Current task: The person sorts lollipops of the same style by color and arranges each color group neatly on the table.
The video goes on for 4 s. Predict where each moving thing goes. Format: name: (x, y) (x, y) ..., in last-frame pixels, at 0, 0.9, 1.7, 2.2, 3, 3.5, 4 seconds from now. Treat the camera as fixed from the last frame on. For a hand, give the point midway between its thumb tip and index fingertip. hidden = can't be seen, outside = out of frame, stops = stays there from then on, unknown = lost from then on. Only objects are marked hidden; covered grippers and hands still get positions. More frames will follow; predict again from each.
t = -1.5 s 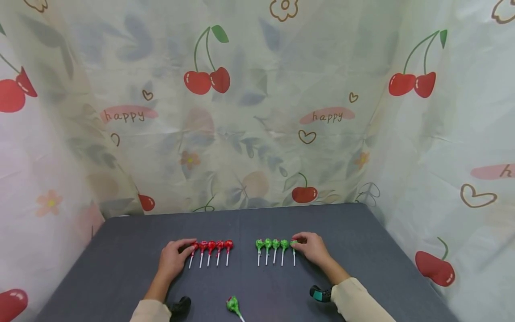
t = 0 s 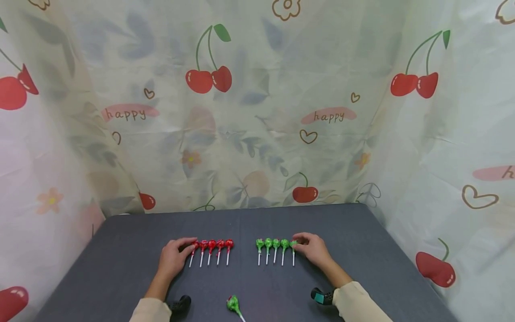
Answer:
right hand: (291, 239) (290, 239) (256, 264) (238, 285) (233, 300) (231, 303) (237, 298)

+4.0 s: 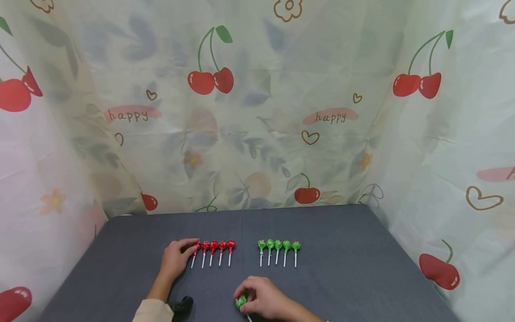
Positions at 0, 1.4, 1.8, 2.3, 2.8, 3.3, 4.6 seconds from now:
green lollipop: (242, 304) (284, 241) (295, 236) (304, 241) (307, 248) (305, 249) hidden
right hand: (239, 299) (282, 234) (292, 229) (301, 233) (303, 241) (302, 241) unknown

